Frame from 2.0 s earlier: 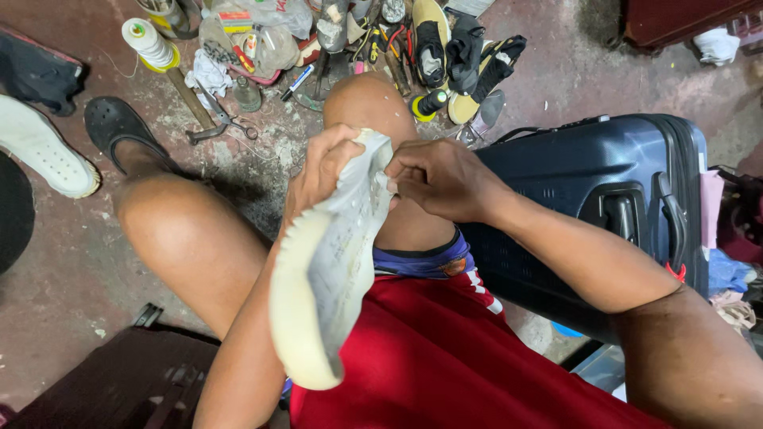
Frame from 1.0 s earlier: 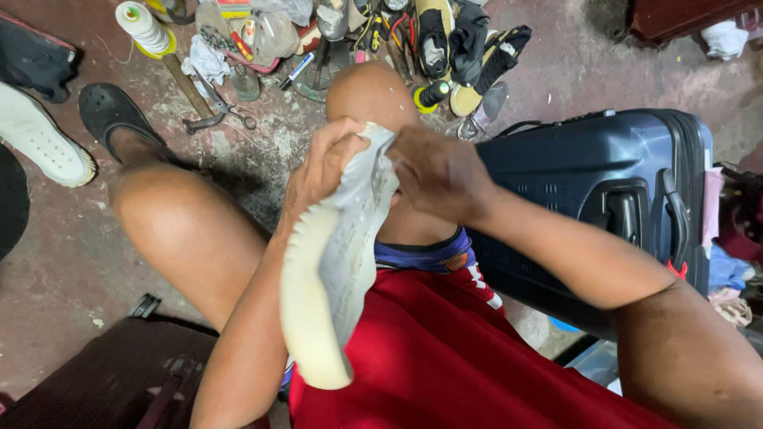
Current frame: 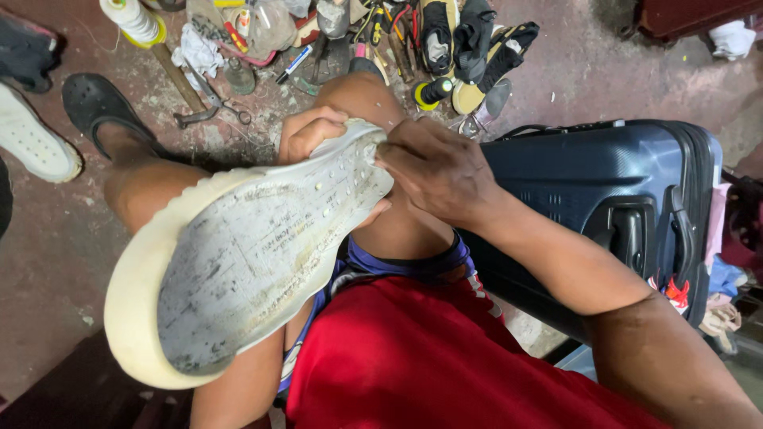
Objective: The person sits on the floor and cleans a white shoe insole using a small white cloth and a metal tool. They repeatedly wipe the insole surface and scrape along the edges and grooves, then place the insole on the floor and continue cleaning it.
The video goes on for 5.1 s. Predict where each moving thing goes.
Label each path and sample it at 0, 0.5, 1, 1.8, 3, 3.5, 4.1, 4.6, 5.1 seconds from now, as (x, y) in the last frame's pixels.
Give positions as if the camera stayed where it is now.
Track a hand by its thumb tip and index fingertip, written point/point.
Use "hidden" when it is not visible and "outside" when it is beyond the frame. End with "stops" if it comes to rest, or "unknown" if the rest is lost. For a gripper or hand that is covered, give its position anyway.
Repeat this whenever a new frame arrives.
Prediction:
white shoe sole with dirty grey interior: (253, 244) (318, 265) (317, 265) (293, 248) (336, 261) (339, 256) (352, 259) (291, 245) (221, 157)
small white cloth: (374, 153) (402, 187) (392, 191) (416, 167) (403, 163) (397, 155) (399, 174) (415, 152) (405, 170)
left hand: (396, 201)/(336, 126) (390, 196)/(356, 139) (390, 189)/(357, 142) (401, 196)/(346, 137) (394, 194)/(373, 148) (386, 184)/(372, 146) (355, 168)/(371, 144) (409, 198)/(356, 129) (399, 203)/(372, 128)
right hand: (385, 162)/(381, 152) (390, 195)/(395, 182) (397, 194)/(399, 186) (435, 175)/(430, 163) (410, 169)/(404, 155) (405, 163)/(408, 151) (397, 179)/(398, 166) (416, 152)/(412, 136) (411, 177)/(414, 161)

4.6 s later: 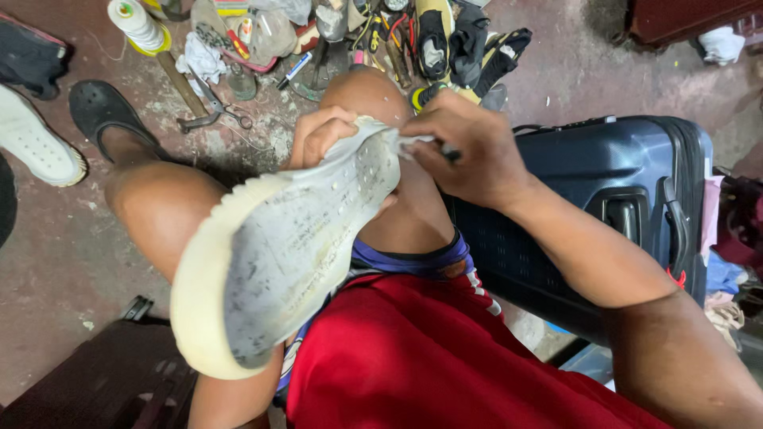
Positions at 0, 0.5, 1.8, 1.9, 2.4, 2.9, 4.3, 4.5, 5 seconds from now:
white shoe sole with dirty grey interior: (290, 238) (221, 154) (276, 88) (275, 93) (213, 83) (269, 187) (276, 168) stops
small white cloth: (408, 144) (400, 163) (409, 87) (421, 59) (484, 22) (466, 70) (352, 138) (352, 136) (353, 130)
left hand: (405, 191)/(349, 123) (395, 196)/(366, 123) (333, 168)/(345, 121) (328, 168)/(341, 121) (308, 170)/(310, 141) (315, 189)/(305, 181) (347, 142)/(349, 144) (347, 138)/(347, 140) (356, 139)/(347, 138)
right hand: (409, 144)/(404, 129) (406, 171)/(408, 154) (409, 85)/(408, 77) (417, 55)/(415, 59) (501, 12)/(499, 49) (473, 63)/(471, 66) (355, 132)/(353, 118) (358, 130)/(356, 119) (369, 116)/(358, 111)

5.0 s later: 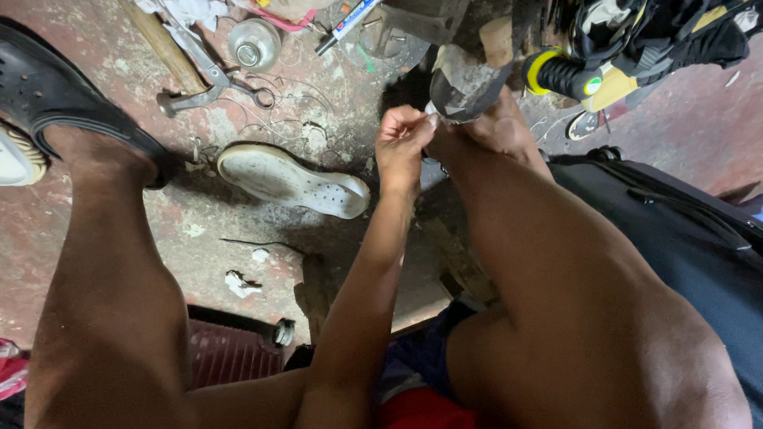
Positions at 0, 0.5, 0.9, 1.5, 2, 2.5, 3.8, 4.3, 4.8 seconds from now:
white shoe sole with dirty grey interior: (292, 181) (292, 181) (292, 181) (292, 181) (292, 181) (292, 181) (292, 181) (286, 203) (246, 333)
small white cloth: (432, 117) hidden hidden hidden hidden hidden (490, 109) (574, 179) (743, 316)
clear glass bottle with green label: (254, 45) (254, 45) (254, 45) (377, 126) (403, 169) (393, 179) (237, 49) stops
left hand: (431, 119)/(418, 115) (378, 111)/(363, 116) (294, 76)/(206, 36) (386, 147)/(362, 110) (415, 178)/(406, 150) (414, 181)/(399, 155) (226, 129)/(224, 150) (323, 194)/(319, 199) (273, 282)/(269, 242)
right hand: (472, 118)/(453, 92) (451, 117)/(438, 96) (450, 117)/(440, 97) (446, 110)/(439, 92) (449, 129)/(453, 78) (442, 133)/(430, 97) (492, 102)/(487, 102) (581, 174)/(570, 168) (762, 322)/outside

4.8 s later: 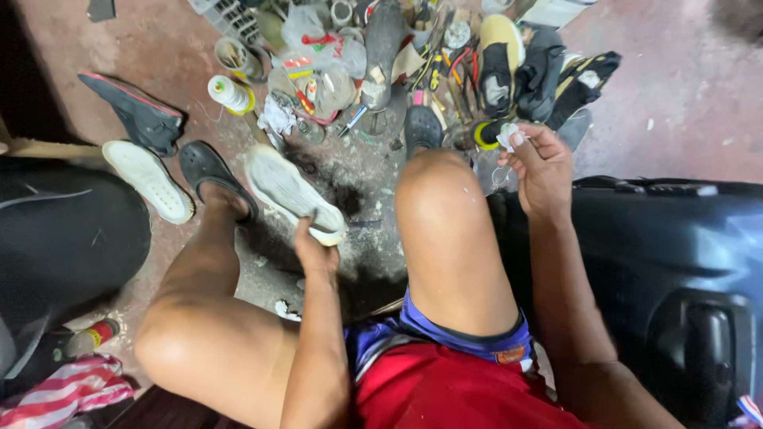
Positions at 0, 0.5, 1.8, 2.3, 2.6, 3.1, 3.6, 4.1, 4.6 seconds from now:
white shoe sole with dirty grey interior: (293, 194) (203, 120) (278, 127) (287, 131) (285, 134) (265, 144) (285, 142) (277, 142) (290, 141)
small white cloth: (509, 137) (377, 199) (358, 194) (356, 200) (355, 210) (353, 176) (347, 180) (350, 194) (351, 212)
left hand: (311, 215)/(311, 202) (259, 178)/(275, 112) (308, 193)/(304, 109) (309, 201)/(307, 109) (306, 193)/(303, 108) (306, 199)/(298, 109) (309, 195)/(302, 109) (311, 188)/(296, 105) (317, 191)/(304, 102)
right hand: (516, 135)/(515, 128) (378, 207)/(368, 190) (360, 195)/(357, 189) (357, 201)/(354, 193) (359, 201)/(351, 192) (359, 188)/(358, 176) (348, 178)/(348, 172) (351, 189)/(345, 180) (354, 205)/(348, 202)

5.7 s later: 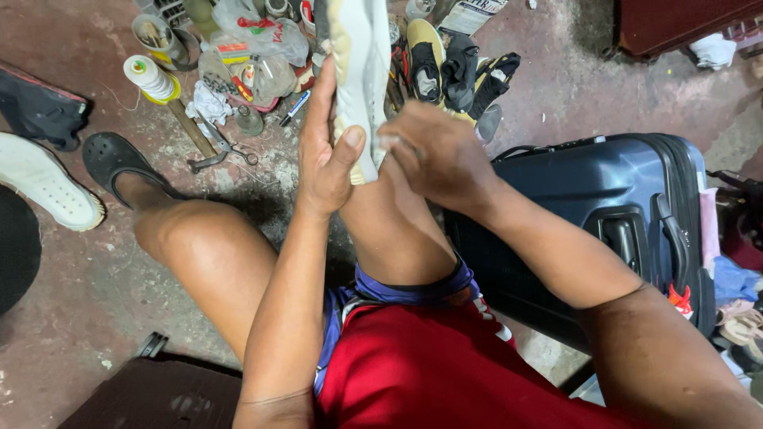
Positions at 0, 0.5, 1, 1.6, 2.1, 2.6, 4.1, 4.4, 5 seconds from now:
small white cloth: (386, 142) (385, 125) (383, 116) (382, 131) (385, 128) (389, 126) (389, 136) (392, 159) (399, 130)
left hand: (359, 132)/(331, 61) (359, 127)/(331, 61) (356, 124)/(325, 60) (350, 117)/(322, 50) (368, 124)/(340, 55) (359, 124)/(334, 54) (363, 128)/(332, 61) (360, 131)/(333, 61) (365, 137)/(337, 68)
right hand: (388, 139)/(386, 136) (387, 129)/(387, 118) (393, 118)/(385, 107) (382, 131)/(381, 124) (389, 147)/(382, 135) (381, 124)/(386, 110) (391, 137)/(389, 128) (388, 161)/(384, 150) (399, 132)/(398, 122)

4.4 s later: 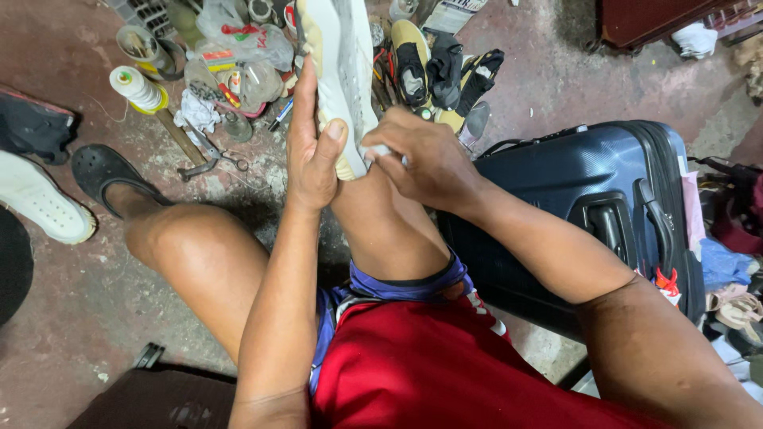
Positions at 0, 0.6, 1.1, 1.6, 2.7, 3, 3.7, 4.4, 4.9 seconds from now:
white shoe sole with dirty grey interior: (340, 67) (346, 75) (310, 89) (318, 79) (325, 94) (322, 97) stops
small white cloth: (376, 153) (379, 123) (417, 91) (358, 81) (354, 99) (356, 104) (355, 107) (355, 101) (357, 98)
left hand: (341, 125)/(312, 57) (346, 131)/(317, 64) (294, 148)/(285, 84) (314, 148)/(302, 80) (376, 180)/(363, 162) (376, 180)/(368, 164) stops
right hand: (371, 155)/(367, 144) (380, 125)/(378, 114) (422, 94)/(418, 84) (362, 80)/(355, 65) (361, 109)/(362, 91) (362, 115)/(364, 100) (361, 114)/(362, 99) (364, 110)/(365, 95) (367, 108)/(367, 96)

